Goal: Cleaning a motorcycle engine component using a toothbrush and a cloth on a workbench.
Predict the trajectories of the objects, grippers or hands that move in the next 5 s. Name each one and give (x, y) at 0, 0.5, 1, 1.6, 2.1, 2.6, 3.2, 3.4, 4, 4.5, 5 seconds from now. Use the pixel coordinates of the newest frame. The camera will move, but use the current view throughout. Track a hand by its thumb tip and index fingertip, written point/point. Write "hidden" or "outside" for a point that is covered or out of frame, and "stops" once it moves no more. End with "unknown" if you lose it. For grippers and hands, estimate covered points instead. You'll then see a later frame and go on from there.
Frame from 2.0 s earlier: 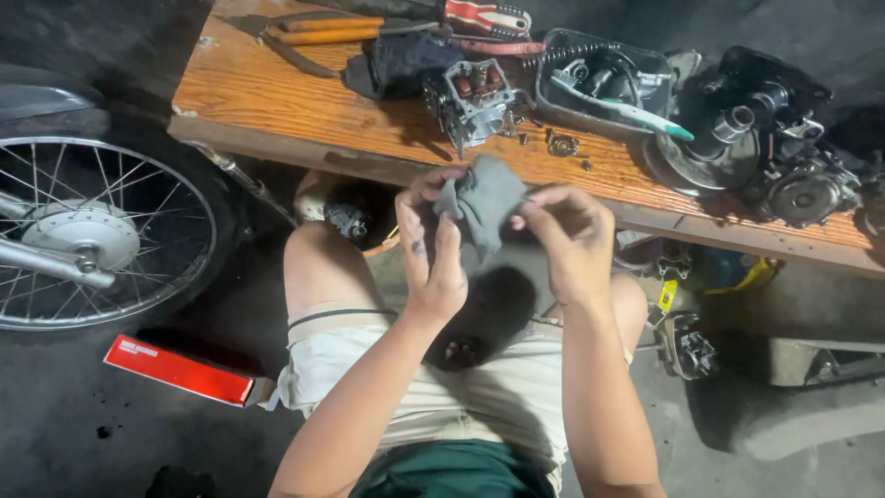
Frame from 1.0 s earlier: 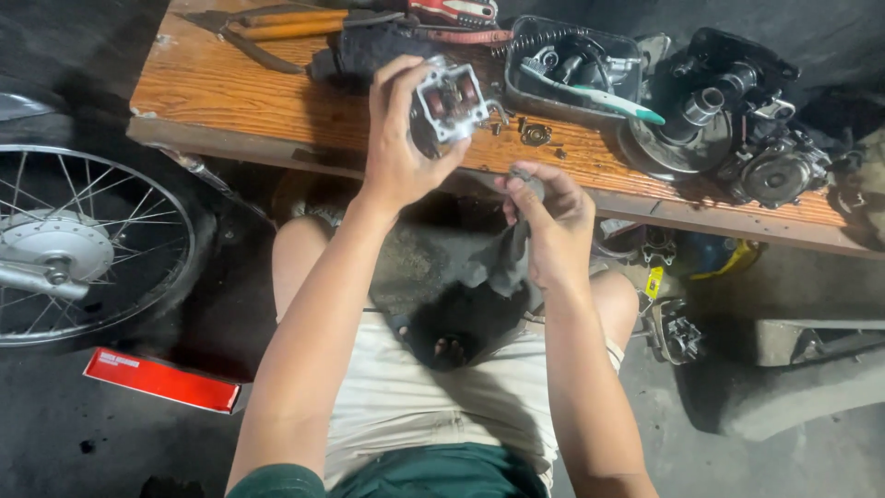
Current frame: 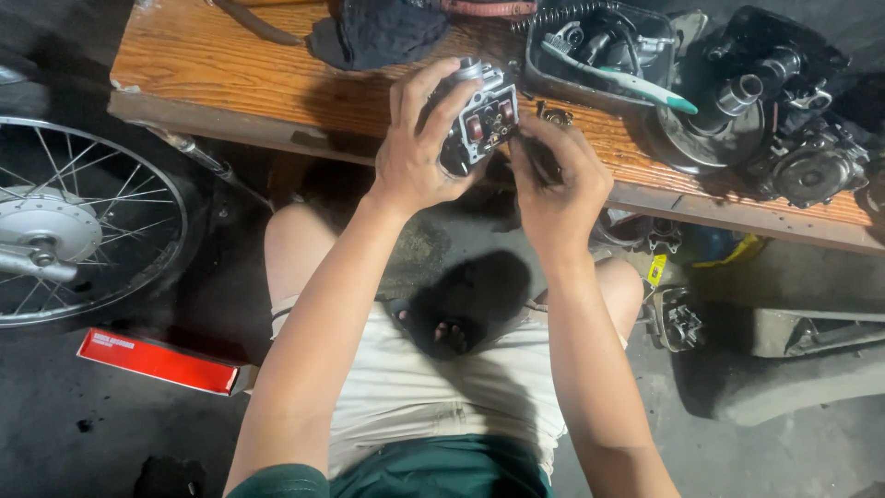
grey cloth: (539, 159) (530, 180) (533, 166) (501, 193) (512, 188) (539, 115) (542, 157) (520, 174) (529, 155) (534, 159) (523, 164)
left hand: (495, 151)/(474, 85) (490, 154)/(474, 87) (493, 147)/(469, 82) (471, 119)/(469, 80) (487, 150)/(469, 86) (494, 148)/(469, 84) (488, 147)/(464, 79) (496, 149)/(464, 78) (488, 141)/(462, 74) (495, 145)/(460, 74) (489, 140)/(461, 74)
right hand: (519, 137)/(522, 123) (514, 144)/(549, 133) (508, 147)/(531, 135) (471, 175)/(494, 168) (513, 148)/(538, 144) (505, 87)/(527, 70) (525, 137)/(525, 126) (498, 151)/(501, 142) (500, 132)/(522, 117) (519, 140)/(544, 128) (510, 139)/(537, 130)

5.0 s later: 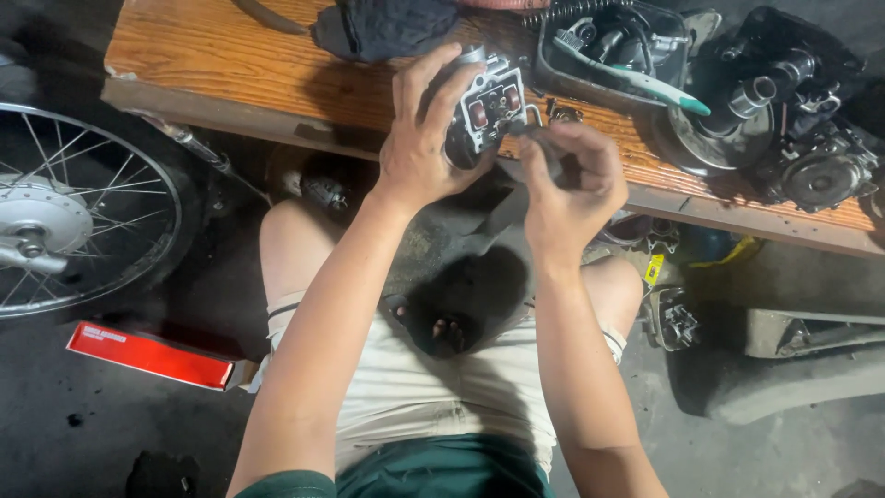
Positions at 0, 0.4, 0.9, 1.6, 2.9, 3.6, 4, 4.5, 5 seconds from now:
grey cloth: (539, 163) (527, 162) (507, 183) (503, 182) (468, 199) outside stops
carburetor body with copper floats: (487, 105) (487, 105) (482, 101) (481, 96) (475, 73) stops
silver carburetor float bowl: (665, 51) (665, 51) (665, 51) (665, 51) (665, 51) (665, 51) (682, 39) (662, 28) outside
left hand: (500, 138)/(476, 68) (498, 139)/(477, 69) (506, 145)/(468, 60) (485, 107)/(469, 58) (475, 189)/(493, 156) (372, 24)/outside (396, 13)/outside (396, 17)/outside (390, 15)/outside
right hand: (526, 138)/(555, 129) (508, 131)/(513, 140) (484, 152)/(488, 162) (475, 157)/(484, 165) (476, 218)/(478, 205) (591, 143)/(583, 135) (700, 36)/(675, 21) (677, 15)/(668, 10) outside

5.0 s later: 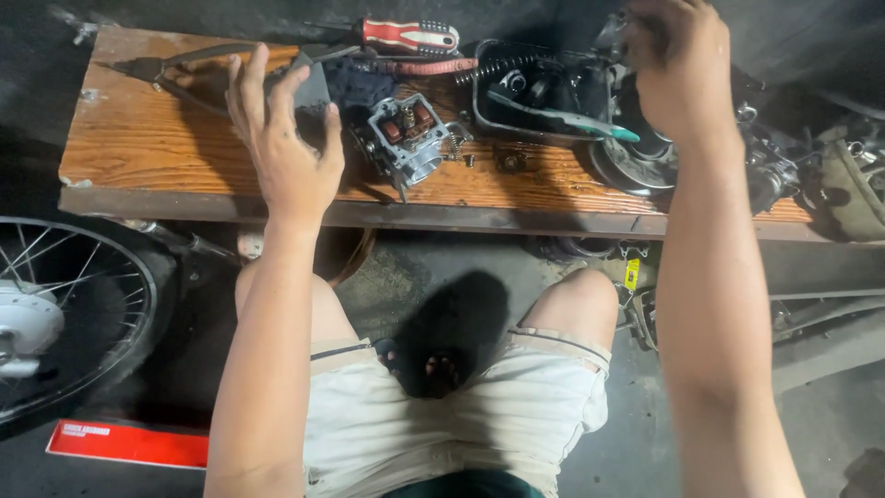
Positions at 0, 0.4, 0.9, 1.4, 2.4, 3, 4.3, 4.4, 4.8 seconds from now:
grey cloth: (307, 89) (275, 88) stops
silver carburetor float bowl: (617, 36) (603, 59) (577, 62) (556, 5) (538, 5) (536, 34) (541, 22) (544, 15) (547, 33)
green and white toothbrush: (564, 118) (564, 118) (564, 118) (553, 113) (628, 56) (603, 49) (590, 89) (619, 73) (593, 58)
left hand: (328, 102)/(311, 73) (357, 140)/(337, 106) (592, 76)/(609, 50) (555, 8)/outside (555, 41)/outside (551, 61)/(553, 7) (554, 49)/outside (560, 43)/outside (562, 55)/outside
right hand: (639, 32)/(631, 20) (624, 57)/(613, 59) (597, 55)/(597, 43) (572, 122)/(569, 97) (667, 77)/(662, 61) (634, 65)/(632, 53) (628, 97)/(621, 93) (653, 81)/(645, 83) (616, 67)/(622, 60)

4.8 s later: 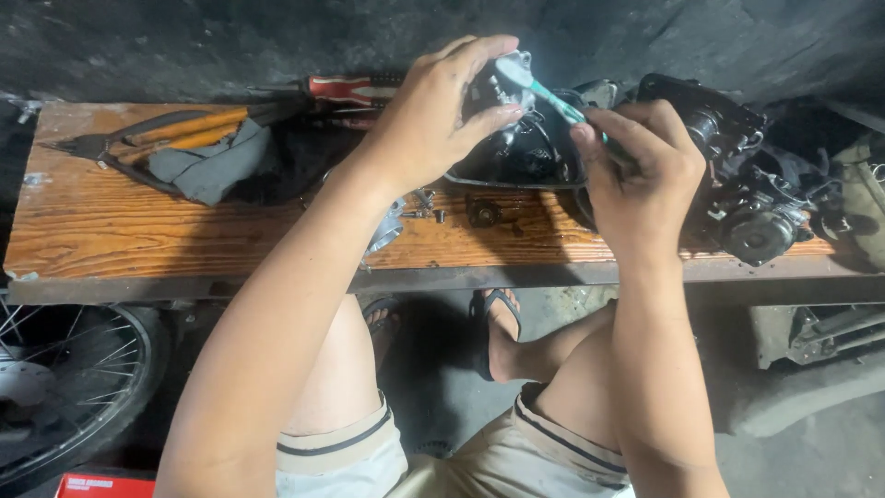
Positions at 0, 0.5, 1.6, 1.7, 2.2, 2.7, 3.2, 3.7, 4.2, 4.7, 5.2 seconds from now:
green and white toothbrush: (560, 104) (592, 89) (577, 98) (592, 93) (590, 96) (536, 172) (574, 120) (570, 116) (579, 105) (583, 101) (535, 173)
left hand: (519, 111)/(517, 42) (516, 114)/(507, 10) (511, 116)/(516, 58) (509, 112)/(513, 56) (513, 112)/(512, 59) (503, 119)/(510, 86) (504, 117)/(507, 95) (513, 125)/(511, 86) (518, 126)/(505, 100) (515, 116)/(507, 89) (515, 121)/(515, 71)
right hand: (581, 122)/(587, 112) (610, 107)/(619, 101) (605, 118)/(607, 122) (610, 116)/(614, 118) (607, 120)/(613, 121) (550, 175)/(554, 168) (605, 137)/(610, 127) (591, 131)/(598, 123) (600, 123)/(604, 123) (599, 120)/(611, 114) (546, 174)/(551, 166)

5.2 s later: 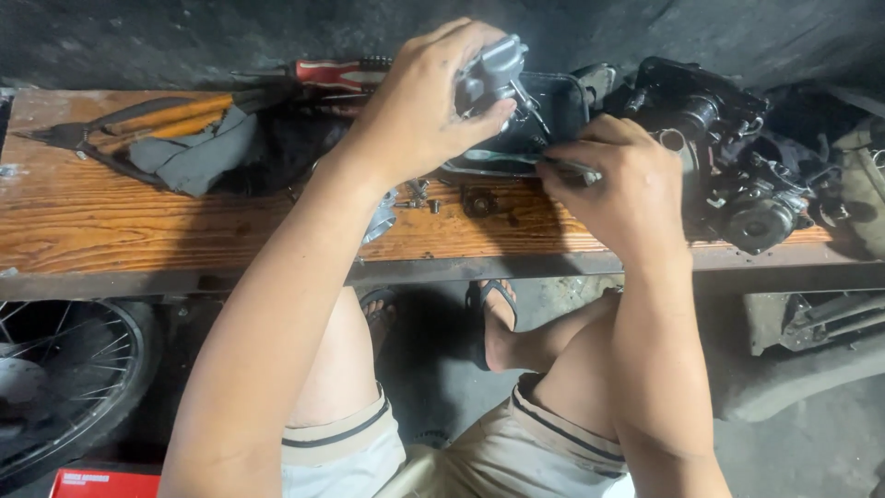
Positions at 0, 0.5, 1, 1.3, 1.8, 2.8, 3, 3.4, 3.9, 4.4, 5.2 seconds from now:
silver carburetor float bowl: (491, 73) (490, 73) (489, 86) (489, 88) (494, 97) (491, 95) (492, 91) (493, 95) (508, 90) (509, 87) (502, 89)
green and white toothbrush: (532, 160) (586, 106) (568, 94) (576, 91) (575, 99) (582, 105) (588, 104) (585, 108) (581, 141) (541, 163) (586, 85)
left hand: (512, 106)/(512, 54) (510, 109)/(514, 12) (510, 118)/(517, 15) (508, 120)/(520, 11) (509, 127)/(522, 12) (510, 123)/(524, 18) (509, 119)/(524, 17) (506, 123)/(528, 28) (491, 119)/(513, 64) (507, 116)/(526, 62) (510, 120)/(509, 57)
right hand: (544, 162)/(549, 154) (612, 115)/(618, 113) (594, 107)/(606, 102) (603, 103)/(613, 100) (591, 108)/(604, 98) (599, 113)/(610, 106) (607, 112)/(620, 106) (599, 117)/(616, 107) (594, 143)/(602, 136) (549, 164)/(551, 154) (610, 102)/(616, 105)

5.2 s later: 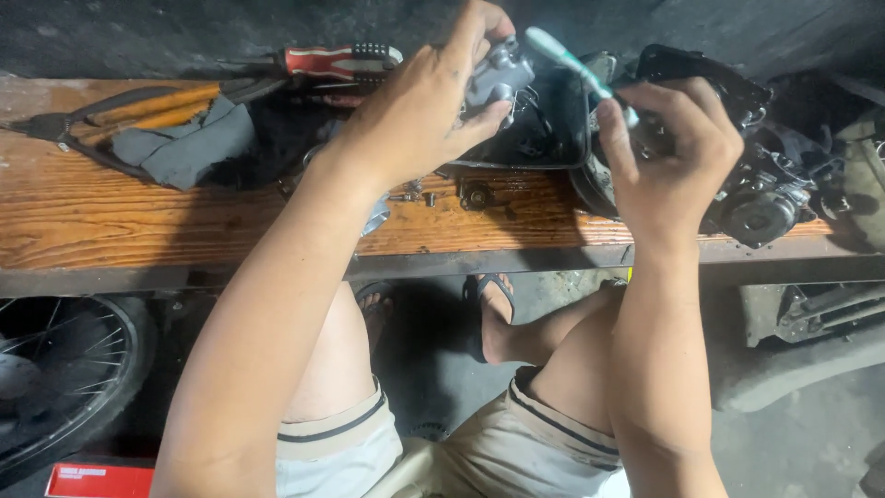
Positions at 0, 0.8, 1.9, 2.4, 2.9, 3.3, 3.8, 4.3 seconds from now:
silver carburetor float bowl: (498, 77) (496, 77) (502, 77) (511, 50) (506, 70) (507, 79) (511, 84) (508, 69)
green and white toothbrush: (585, 73) (552, 104) (531, 144) (574, 104) (594, 87) (594, 93) (591, 105) (560, 114)
left hand: (506, 110)/(505, 43) (502, 113)/(521, 51) (492, 90)/(535, 55) (512, 86)/(527, 62) (488, 113)/(504, 39) (475, 116)/(512, 38) (458, 110)/(539, 22) (461, 83)/(512, 37)
right hand: (610, 92)/(616, 95) (569, 116)/(585, 109) (543, 143)/(552, 135) (605, 120)/(604, 116) (615, 100)/(625, 98) (610, 102)/(618, 96) (596, 109)/(614, 100) (583, 125)/(589, 125)

